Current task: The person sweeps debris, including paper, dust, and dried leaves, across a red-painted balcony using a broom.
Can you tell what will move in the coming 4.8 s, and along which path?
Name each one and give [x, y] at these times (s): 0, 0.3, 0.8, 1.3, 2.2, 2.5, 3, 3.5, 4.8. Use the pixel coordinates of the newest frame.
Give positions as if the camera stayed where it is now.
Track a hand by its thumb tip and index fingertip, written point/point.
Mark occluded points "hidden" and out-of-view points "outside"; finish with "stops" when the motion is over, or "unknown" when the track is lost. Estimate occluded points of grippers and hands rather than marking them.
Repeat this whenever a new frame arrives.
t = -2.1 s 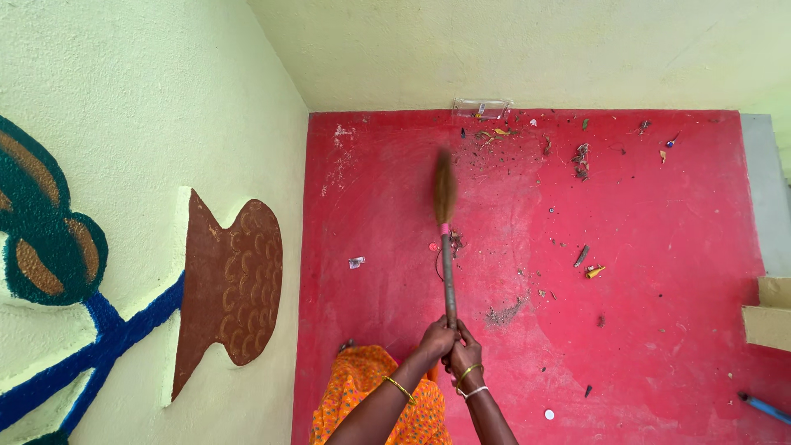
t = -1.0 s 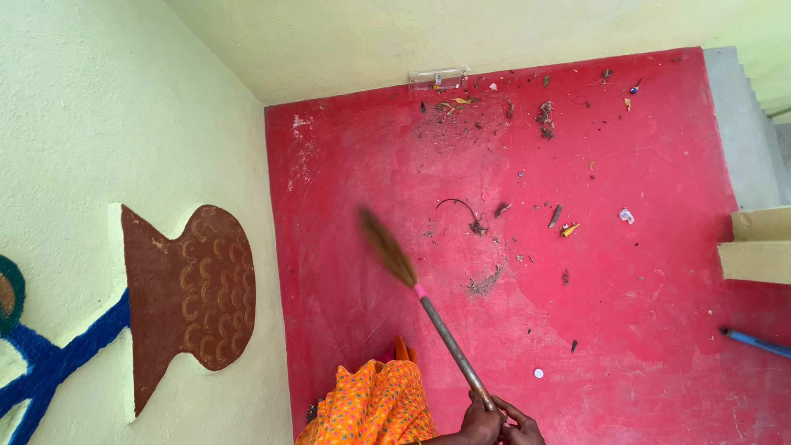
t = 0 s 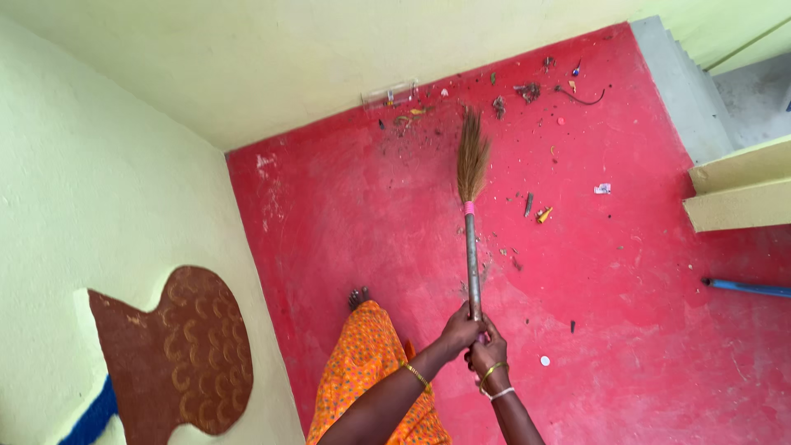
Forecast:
grass broom with pink collar: [470, 226] [379, 238] [394, 162] [404, 139] [433, 120] [419, 120] [416, 100] [437, 93] [440, 156]
clear printed plastic packet: [389, 95] [389, 95] [389, 95] [459, 83] [524, 105] stops
left hand: [482, 332]/[481, 320] [430, 312]/[422, 304] [415, 264]/[410, 248] [403, 212]/[397, 200] [450, 217]/[435, 194] [450, 188]/[428, 178] [408, 179]/[409, 168] [375, 160]/[383, 160] [365, 141]/[361, 148]
right hand: [476, 335]/[481, 316] [426, 323]/[423, 304] [411, 272]/[417, 256] [393, 226]/[395, 218] [444, 223]/[451, 201] [434, 193]/[432, 183] [387, 177]/[402, 169] [358, 157]/[384, 159] [365, 144]/[377, 151]

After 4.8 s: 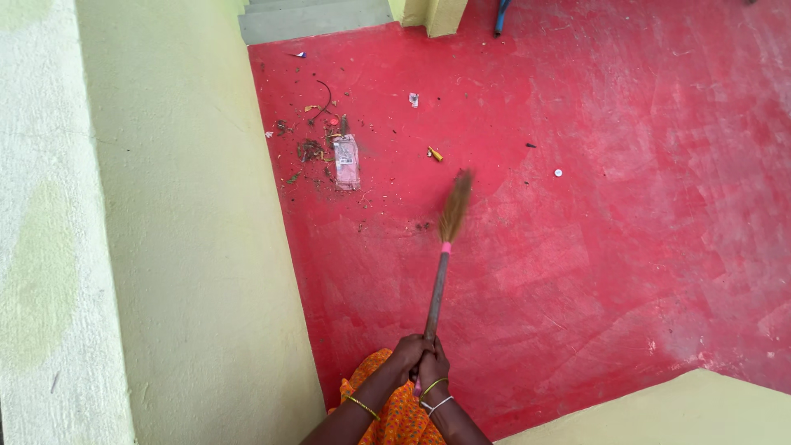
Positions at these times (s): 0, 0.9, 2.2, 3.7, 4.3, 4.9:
grass broom with pink collar: [442, 266] [330, 250] [349, 146] [324, 72] [352, 131] [355, 165]
clear printed plastic packet: [346, 162] [346, 162] [346, 162] [346, 162] [346, 162] [269, 160]
short grey stick: hidden hidden [341, 125] outside stops
left hand: [431, 346]/[436, 349] [338, 310]/[330, 319] [415, 195]/[409, 210] [95, 32]/outside [121, 12]/outside [134, 14]/[148, 18]
right hand: [427, 343]/[427, 329] [330, 301]/[317, 317] [418, 175]/[418, 164] [399, 97]/[395, 85] [446, 132]/[440, 120] [459, 171]/[453, 155]

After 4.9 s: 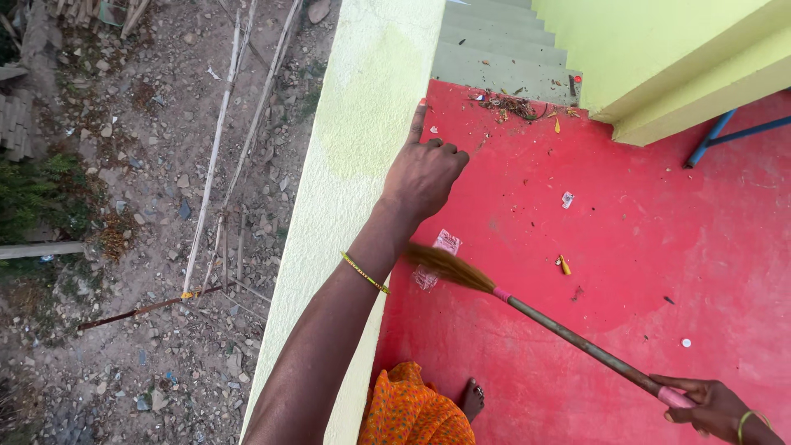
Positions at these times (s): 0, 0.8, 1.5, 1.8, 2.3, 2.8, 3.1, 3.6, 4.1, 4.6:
grass broom with pink collar: [522, 307] [549, 300] [560, 160] [540, 133] [493, 157] [486, 167] [477, 99] [480, 177] [487, 147] [469, 203]
clear printed plastic packet: [436, 258] [574, 162] [541, 51] [534, 34] stops
small white printed paper scrap: [567, 199] [567, 199] [564, 102] [492, 86] [484, 68] [484, 68] [484, 68] [479, 67] hidden hidden
yellow cone-shaped wrapper: [565, 265] [565, 265] [489, 61] [495, 33] stops
clump of dried leaves and twigs: [510, 108] [510, 108] [510, 108] [503, 92] [516, 31] stops
left hand: [439, 166]/[448, 171] [434, 171]/[451, 175] [428, 173]/[439, 181] [425, 173]/[436, 180] [434, 177]/[443, 178] stops
right hand: [657, 408]/[649, 373] [509, 317]/[502, 314] [524, 221]/[534, 213] [530, 209]/[534, 202] [465, 202]/[465, 203] [454, 226]/[460, 227] [469, 143]/[471, 149] [512, 247]/[517, 233] [522, 215]/[527, 201] [536, 297]/[533, 277]

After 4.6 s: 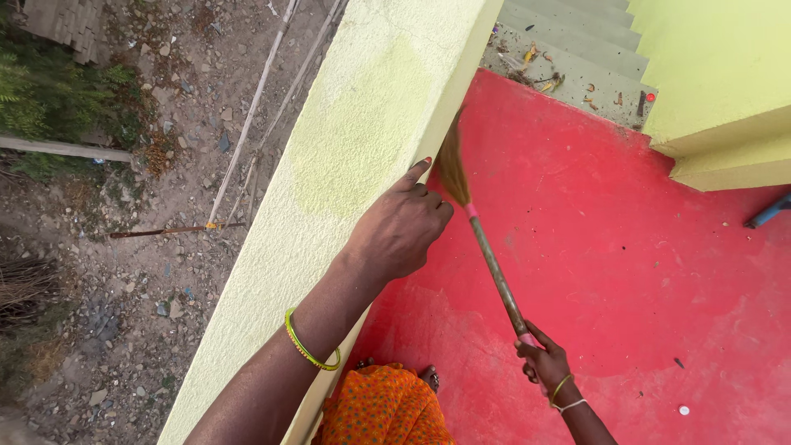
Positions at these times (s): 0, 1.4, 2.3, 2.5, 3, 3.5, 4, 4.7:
grass broom with pink collar: [477, 226] [513, 250] [575, 387] outside [568, 437] outside outside outside
left hand: [416, 221]/[425, 226] [411, 219]/[421, 225] [420, 210]/[434, 198] [409, 204]/[418, 194] outside outside outside outside
right hand: [520, 346]/[525, 322] [566, 352]/[578, 334] outside outside outside outside outside outside

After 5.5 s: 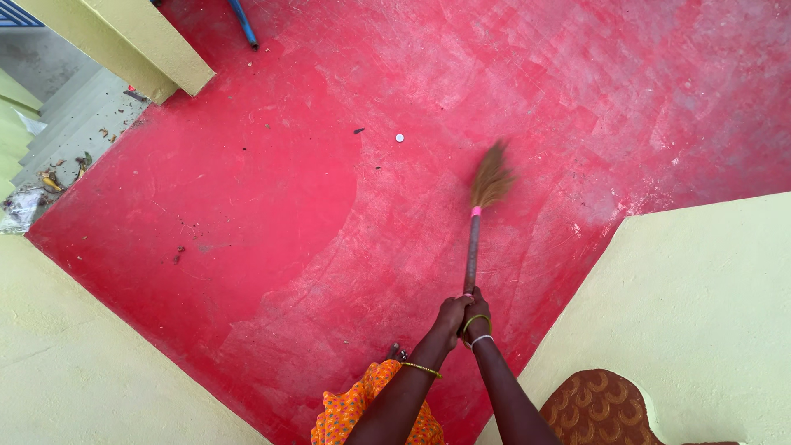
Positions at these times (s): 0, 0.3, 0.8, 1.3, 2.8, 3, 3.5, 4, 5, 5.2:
grass broom with pink collar: [475, 227] [345, 242] [470, 194] [404, 135] [424, 79] [425, 36] [291, 90] [309, 26] [231, 74] [271, 84]
white bottle cap: [399, 137] [399, 137] [399, 137] [215, 57] hidden hidden [74, 182] stops
left hand: [470, 298]/[473, 305] [419, 306]/[410, 304] [474, 242]/[482, 247] [467, 223]/[467, 222] [489, 131]/[489, 132] [485, 103]/[487, 107] [381, 99]/[377, 100] [348, 53]/[357, 55] [315, 79]/[319, 82] [325, 97]/[330, 99]
right hand: [472, 286]/[461, 285] [409, 308]/[408, 294] [468, 252]/[464, 252] [456, 229]/[458, 216] [478, 144]/[473, 136] [474, 121]/[467, 111] [379, 114]/[373, 109] [351, 65]/[348, 61] [328, 89]/[327, 96] [328, 111]/[327, 119]

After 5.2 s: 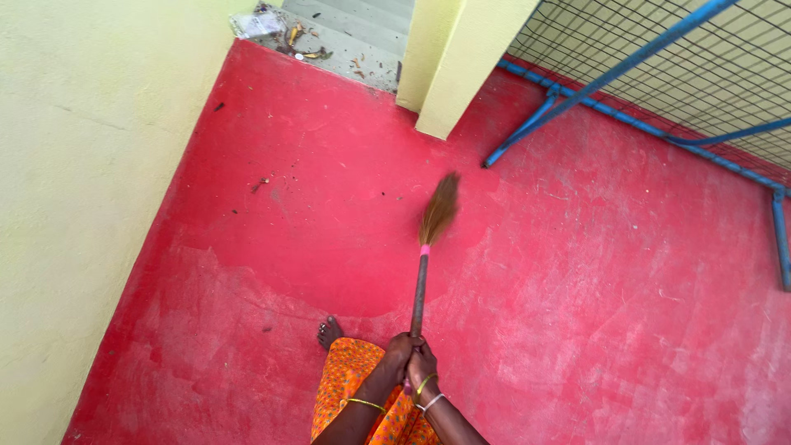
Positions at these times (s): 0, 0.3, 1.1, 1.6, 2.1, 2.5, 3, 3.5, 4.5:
grass broom with pink collar: [423, 266] [336, 198] [261, 168] [320, 171] [344, 122] [360, 142] [314, 341] [283, 204] outside
left hand: [425, 334]/[426, 335] [357, 271]/[360, 272] [276, 259]/[279, 258] [319, 233]/[324, 224] [362, 174]/[365, 169] [396, 194]/[390, 189] [409, 304]/[395, 312] [387, 253]/[364, 251] outside
right hand: [413, 339]/[408, 334] [355, 273]/[347, 281] [275, 269]/[272, 266] [319, 243]/[318, 245] [363, 180]/[359, 181] [392, 198]/[390, 192] [425, 308]/[409, 301] [391, 273]/[376, 250] outside

